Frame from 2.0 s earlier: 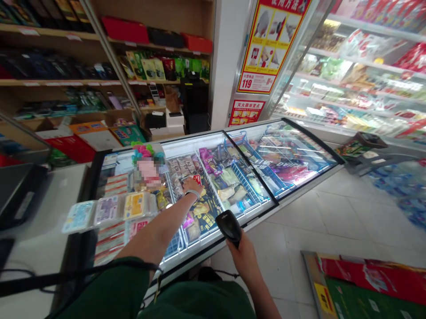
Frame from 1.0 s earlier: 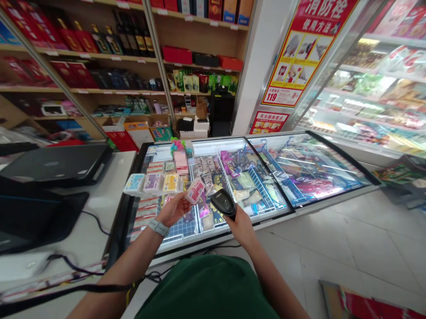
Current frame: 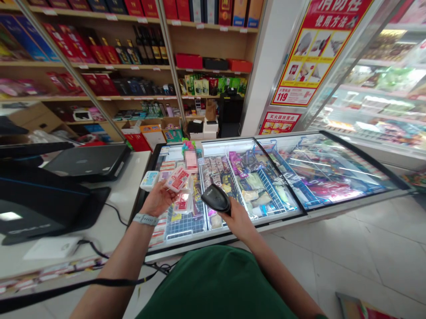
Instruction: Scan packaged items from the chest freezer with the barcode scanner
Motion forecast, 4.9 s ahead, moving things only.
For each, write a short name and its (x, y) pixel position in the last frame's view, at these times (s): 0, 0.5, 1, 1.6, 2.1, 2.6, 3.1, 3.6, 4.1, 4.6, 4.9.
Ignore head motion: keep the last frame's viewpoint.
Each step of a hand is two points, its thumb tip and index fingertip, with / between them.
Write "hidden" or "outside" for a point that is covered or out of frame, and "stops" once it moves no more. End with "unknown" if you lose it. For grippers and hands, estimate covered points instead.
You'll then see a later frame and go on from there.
black handheld barcode scanner: (216, 199) (216, 200) (216, 199) (218, 198) (218, 200) (223, 196) (193, 197) (162, 215) (83, 239) (121, 215) (19, 154)
small plastic box with red label: (178, 180) (178, 180) (180, 180) (175, 185) (180, 200) (180, 201) (176, 202) stops
left hand: (169, 181)/(176, 182) (168, 181)/(175, 182) (170, 181)/(178, 181) (172, 191)/(173, 188) (185, 208)/(178, 202) (184, 209)/(180, 205) (196, 220)/(196, 205) (169, 228)/(170, 220) (108, 245)/(108, 246) (124, 224)/(124, 217) (26, 183)/(21, 167)
right hand: (221, 211)/(222, 204) (221, 211)/(221, 203) (221, 210)/(221, 202) (223, 209)/(223, 201) (223, 211)/(224, 203) (223, 207)/(224, 199) (191, 210)/(192, 204) (167, 227)/(164, 221) (196, 221)/(195, 218) (195, 215)/(196, 209) (188, 212)/(190, 205)

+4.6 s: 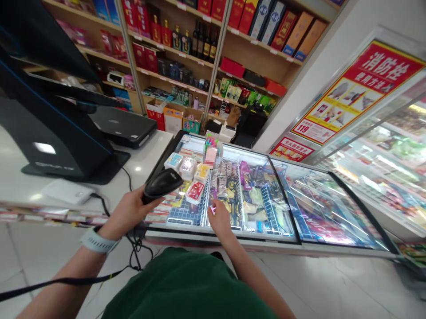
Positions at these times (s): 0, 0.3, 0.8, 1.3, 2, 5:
black handheld barcode scanner: (162, 184) (139, 108) (163, 176) (167, 174) (187, 180) (183, 176)
small plastic box with yellow label: (202, 172) (202, 172) (202, 172) (203, 172) (216, 173) hidden
left hand: (165, 193)/(161, 187) (136, 132)/(131, 117) (168, 189)/(162, 185) (172, 186)/(167, 183) (187, 191)/(185, 185) (188, 186)/(180, 184)
right hand: (210, 208)/(212, 203) (207, 203)/(208, 197) (205, 197)/(209, 192) (203, 179)/(209, 184) (222, 178)/(222, 179) unknown

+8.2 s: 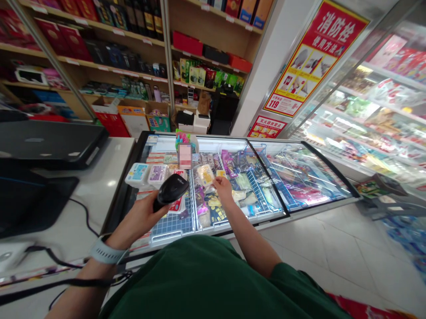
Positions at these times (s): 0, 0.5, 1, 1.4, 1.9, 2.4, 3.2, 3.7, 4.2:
black handheld barcode scanner: (171, 191) (168, 193) (162, 194) (151, 197) (155, 200) (150, 199) (166, 193) (184, 194) (186, 194)
small plastic box with red label: (176, 206) (176, 206) (176, 206) (176, 206) (174, 204) (173, 202) (195, 185) (202, 180) (200, 181)
small plastic box with yellow label: (206, 175) (222, 175) (221, 175) (218, 175) stops
left hand: (171, 205)/(168, 198) (165, 204)/(164, 194) (158, 206)/(157, 195) (145, 211)/(146, 201) (146, 215)/(150, 203) (144, 214)/(145, 201) (158, 207)/(162, 194) (172, 207)/(179, 196) (174, 207)/(181, 196)
right hand: (214, 180)/(214, 179) (227, 175)/(226, 177) (228, 175)/(228, 175) (185, 199)/(193, 197) (175, 214)/(165, 207) (168, 214)/(180, 197) (207, 187)/(204, 188) (214, 182)/(211, 184) (214, 182)/(211, 183)

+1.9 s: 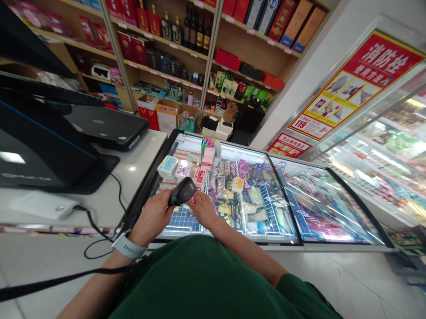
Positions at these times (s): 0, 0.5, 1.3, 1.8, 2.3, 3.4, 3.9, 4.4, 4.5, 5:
black handheld barcode scanner: (182, 191) (178, 189) (193, 187) (208, 193) (210, 193) (191, 186) (186, 185) (184, 185) stops
small plastic box with red label: (195, 198) (194, 198) (217, 187) (225, 184) (225, 184) hidden (240, 183) stops
left hand: (174, 203)/(178, 193) (172, 202)/(174, 190) (184, 198)/(189, 188) (196, 202)/(203, 193) (198, 202)/(204, 193) (186, 198)/(187, 188) (183, 196)/(183, 187) (180, 196)/(180, 188) stops
right hand: (192, 209)/(185, 201) (187, 208)/(199, 195) (227, 191)/(223, 192) (234, 188)/(230, 189) (234, 189)/(230, 188) unknown

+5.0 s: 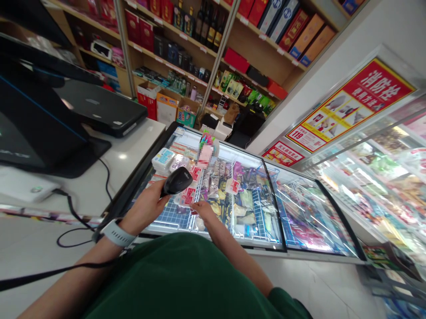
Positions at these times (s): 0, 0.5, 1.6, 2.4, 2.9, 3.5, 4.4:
black handheld barcode scanner: (177, 182) (181, 183) (202, 195) (202, 195) (197, 192) (171, 184) (150, 191)
small plastic box with red label: (188, 196) (201, 194) (220, 186) (220, 185) (236, 185) stops
left hand: (171, 194)/(173, 184) (175, 195)/(176, 183) (191, 203)/(197, 196) (191, 203)/(196, 195) (188, 201)/(192, 193) (165, 194)/(166, 186) (146, 202)/(144, 194)
right hand: (189, 204)/(191, 208) (204, 203)/(204, 204) (225, 194)/(225, 193) (226, 195)/(226, 194) (238, 192)/(238, 194) (228, 198)/(226, 202) (188, 202)/(191, 205)

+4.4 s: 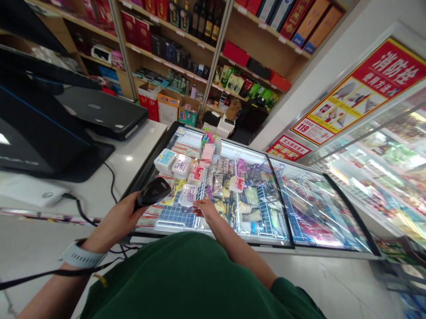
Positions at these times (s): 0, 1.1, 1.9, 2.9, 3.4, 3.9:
black handheld barcode scanner: (153, 192) (206, 193) (206, 195) (197, 191) (188, 189) (162, 191)
small plastic box with purple label: (188, 195) (224, 187) (224, 189) (244, 186) (242, 184) (240, 183)
left hand: (149, 204)/(147, 196) (197, 203)/(201, 192) (197, 205)/(201, 195) (192, 200)/(193, 190) (183, 199)/(183, 189) (159, 202)/(157, 194)
right hand: (192, 202)/(195, 204) (227, 196)/(228, 196) (227, 197)/(228, 197) (244, 189)/(245, 194) (243, 190)/(243, 196) (200, 200)/(203, 204)

